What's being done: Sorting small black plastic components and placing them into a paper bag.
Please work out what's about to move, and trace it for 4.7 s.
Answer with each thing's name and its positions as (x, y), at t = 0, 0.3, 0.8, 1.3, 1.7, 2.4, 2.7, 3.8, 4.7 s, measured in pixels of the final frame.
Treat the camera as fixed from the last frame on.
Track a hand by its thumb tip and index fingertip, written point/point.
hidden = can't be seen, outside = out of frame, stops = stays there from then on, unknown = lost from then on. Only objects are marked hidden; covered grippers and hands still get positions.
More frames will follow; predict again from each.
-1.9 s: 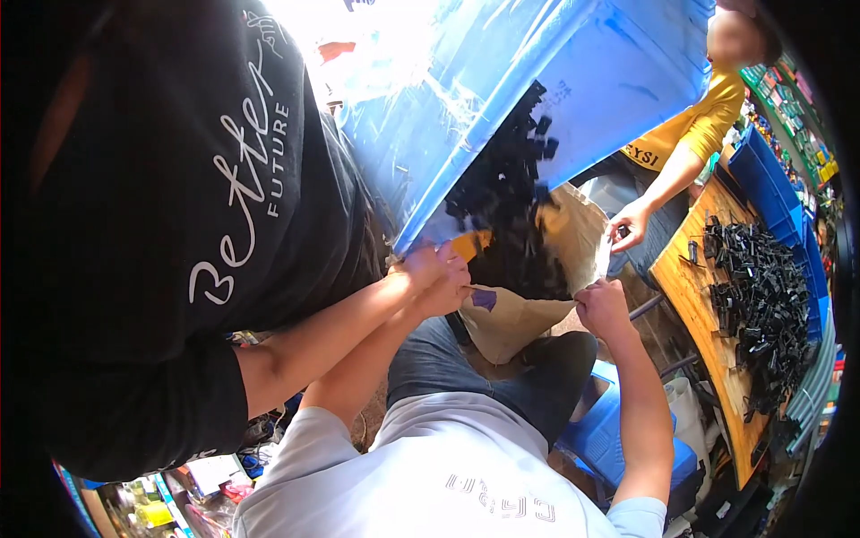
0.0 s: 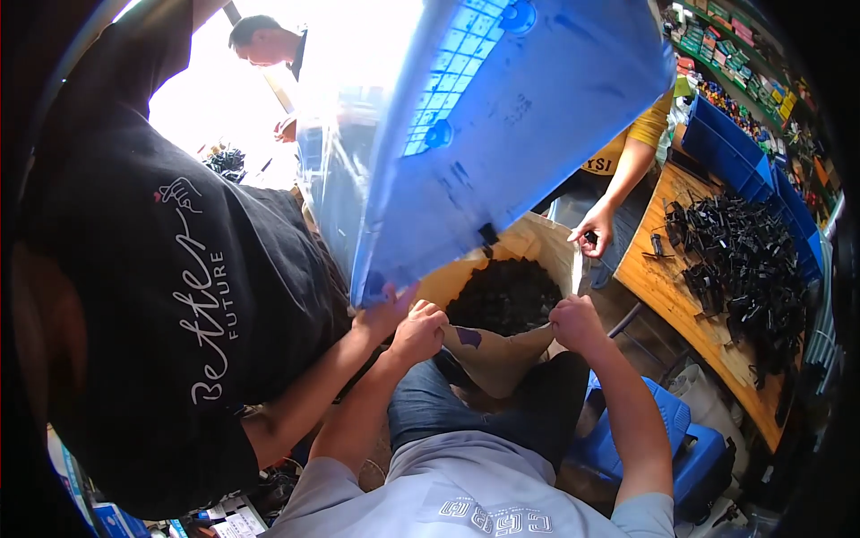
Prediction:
brown paper bag: (500, 304) (500, 300) (515, 299) (522, 299) (536, 286) (530, 291) (533, 283) stops
small black plastic component: hidden hidden hidden hidden hidden hidden (686, 278) (598, 306) hidden
left hand: (440, 326)/(444, 323) (441, 325)/(447, 322) (478, 353)/(468, 353) (470, 348)/(468, 351) (487, 335)/(488, 336) (487, 303)/(494, 303) (558, 319)/(565, 317) (596, 310)/(590, 307) (565, 307)/(568, 285)
right hand: (555, 322)/(557, 324) (557, 322)/(560, 324) (563, 336)/(566, 339) (570, 353)/(571, 354) (587, 357)/(587, 358) (679, 316)/(679, 315) (693, 286)/(696, 285) (604, 311)/(599, 302) (653, 250)/(657, 251)

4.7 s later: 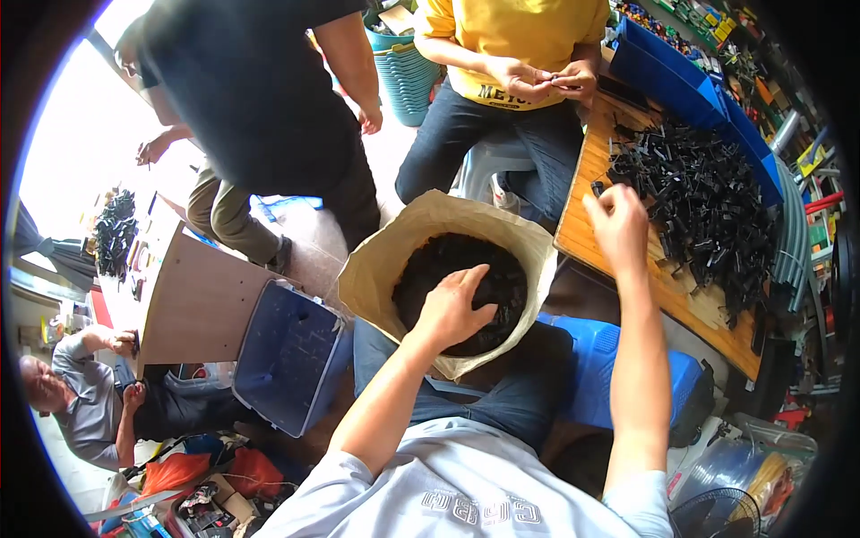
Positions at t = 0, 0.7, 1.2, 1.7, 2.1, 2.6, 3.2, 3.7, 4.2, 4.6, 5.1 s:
small black plastic component: (599, 191) (539, 283) (517, 298) (519, 301) (520, 304) hidden hidden hidden hidden hidden hidden
small black plastic component: hidden hidden hidden hidden (679, 259) (554, 296) (535, 303) (528, 306) (519, 308) (526, 310) (506, 313)
left hand: (493, 300)/(491, 272) (534, 293)/(531, 283) (512, 305)/(518, 295) (458, 303)/(446, 274) (513, 317)/(518, 297) (552, 323)/(557, 290) (526, 310)/(527, 301) (526, 312)/(516, 310) (508, 307)/(514, 305) (522, 319)/(521, 307) (518, 290)/(516, 296)
right hand: (592, 207)/(598, 207) (549, 289)/(542, 276) (524, 307)/(519, 303) (624, 265)/(624, 265) (672, 260)/(678, 253) (564, 281)/(562, 292) (546, 310)/(537, 294) (538, 307)/(528, 298) (525, 314)/(520, 305) (533, 318)/(528, 317) (656, 244)/(665, 248)

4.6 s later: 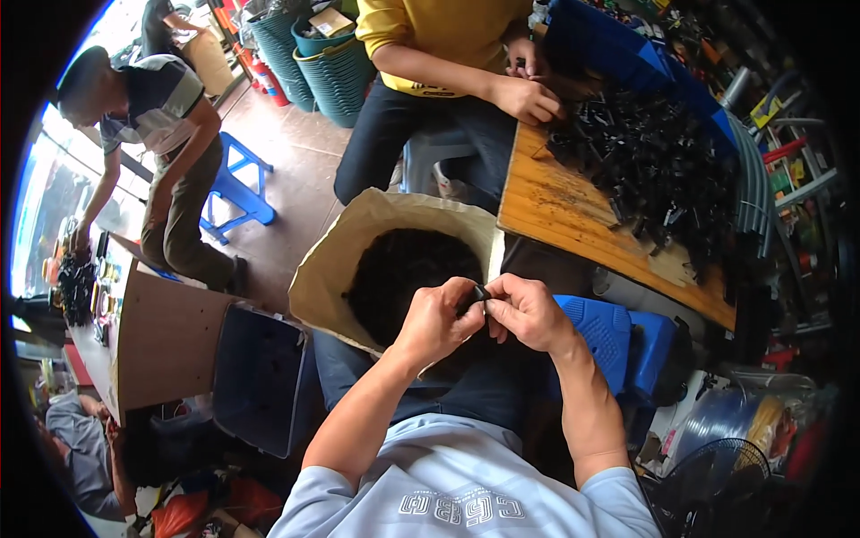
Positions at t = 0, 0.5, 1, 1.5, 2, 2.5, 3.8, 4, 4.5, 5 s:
small black plastic component: (480, 296) (459, 302) hidden hidden hidden hidden hidden hidden hidden hidden
small black plastic component: hidden (615, 208) (523, 268) (486, 277) (485, 289) (413, 270) hidden hidden hidden hidden
small black plastic component: hidden hidden hidden hidden hidden hidden (492, 291) (482, 290) (472, 287) (398, 286)
left hand: (477, 305)/(475, 294) (469, 277)/(468, 283) (518, 285)/(512, 269) (488, 283)/(479, 283) (481, 298)/(486, 284) (417, 281)/(420, 266) (485, 291)/(482, 290) (481, 302)/(480, 290) (466, 294)/(474, 279) (388, 263)/(400, 259)
right hand: (488, 303)/(483, 303) (609, 210)/(620, 213) (536, 268)/(527, 252) (496, 280)/(490, 270) (489, 293)/(483, 293) (577, 238)/(589, 233) (502, 293)/(496, 286) (489, 296)/(488, 296) (523, 273)/(521, 268) (622, 233)/(626, 222)

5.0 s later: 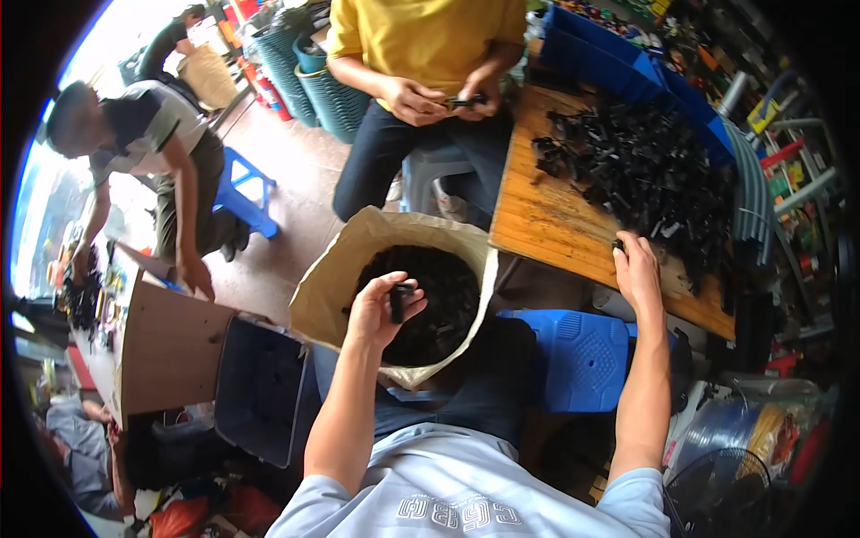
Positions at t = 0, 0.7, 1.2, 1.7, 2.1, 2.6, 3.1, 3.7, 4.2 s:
small black plastic component: (618, 245) (458, 287) (459, 285) (451, 286) (456, 281) (410, 277) (398, 308) hidden hidden
small black plastic component: hidden hidden hidden hidden hidden hidden (593, 217) (470, 266) hidden
left hand: (388, 279)/(400, 276) (454, 304)/(448, 292) (454, 292)/(450, 285) (449, 290)/(443, 290) (454, 293)/(452, 283) (408, 286)/(412, 270) (405, 284)/(408, 287) (456, 259)/(473, 259) (454, 292)/(456, 275)
right hand: (620, 250)/(624, 239) (478, 273)/(466, 267) (465, 279)/(458, 276) (462, 280)/(456, 278) (463, 286)/(458, 285) (508, 235)/(519, 222) (589, 219)/(602, 199) (484, 283)/(476, 267) (478, 287)/(478, 290)

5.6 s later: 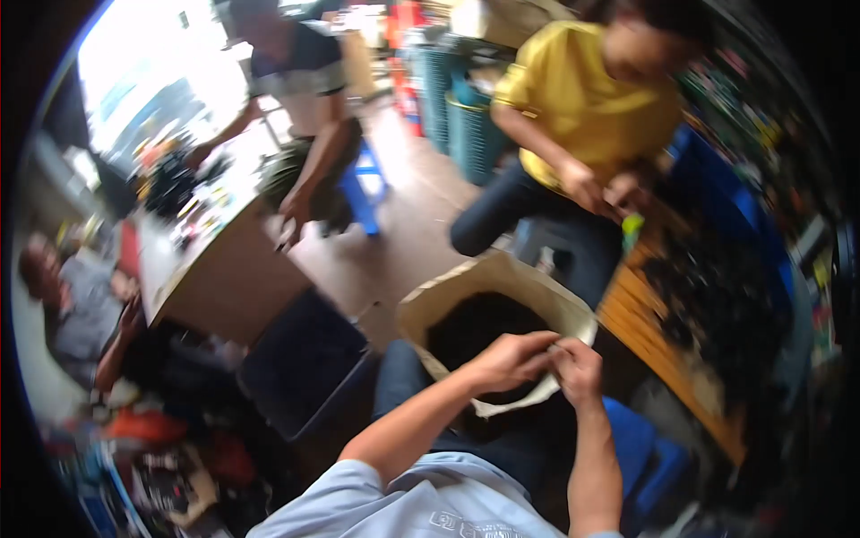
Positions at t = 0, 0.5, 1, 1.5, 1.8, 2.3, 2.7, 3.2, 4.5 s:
small black plastic component: hidden hidden (693, 318) (699, 342) (675, 336) (583, 355) (568, 359) (558, 358) hidden
left hand: (551, 359)/(560, 343) (535, 347)/(544, 338) (491, 308)/(495, 302) (575, 355)/(577, 351) (592, 354)/(592, 343) (580, 360)/(576, 355) (564, 353)/(562, 351) (556, 367)/(559, 350) (587, 346)/(585, 336)
right hand: (555, 350)/(552, 355) (587, 339)/(591, 339) (694, 321)/(700, 315) (702, 347)/(706, 340) (688, 342)/(686, 332) (589, 358)/(587, 347) (573, 367)/(570, 357) (570, 365)/(568, 360) (597, 337)/(594, 339)

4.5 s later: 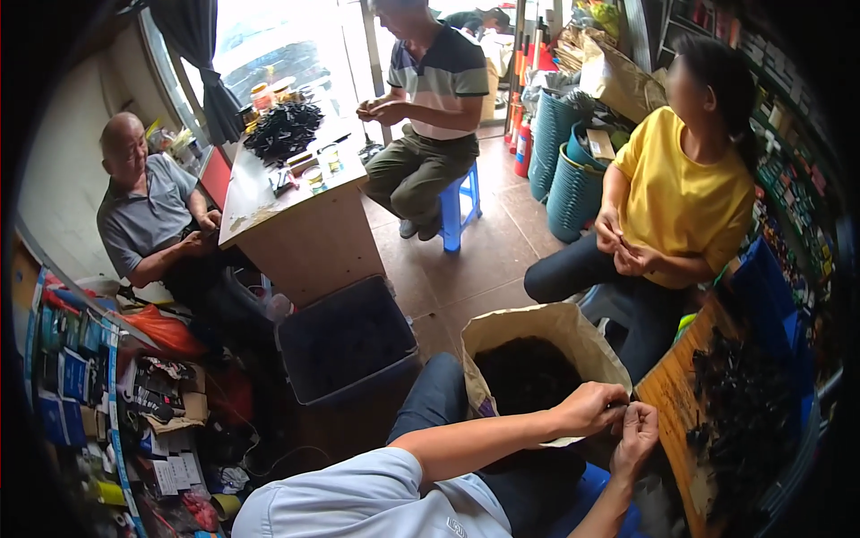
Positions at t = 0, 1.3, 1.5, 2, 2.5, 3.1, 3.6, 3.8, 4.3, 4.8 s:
small black plastic component: (629, 402) (599, 411) (597, 421) (535, 363) hidden hidden hidden hidden hidden hidden
small black plastic component: hidden hidden hidden (701, 438) (680, 435) (611, 412) (611, 417) (597, 411) (574, 373) hidden
left hand: (622, 411)/(623, 402) (600, 417)/(603, 411) (596, 427)/(601, 415) (545, 351)/(551, 349) (599, 410)/(611, 401) (608, 418)/(609, 411) (608, 410)/(606, 408) (590, 416)/(593, 412) (570, 379)/(578, 371) (613, 418)/(623, 404)
right hand: (632, 407)/(629, 408) (602, 410)/(600, 418) (600, 426)/(598, 428) (695, 437)/(701, 443) (692, 436)/(684, 433) (615, 417)/(615, 411) (614, 419)/(611, 415) (600, 415)/(595, 415) (670, 416)/(680, 420) (681, 433)/(674, 434)

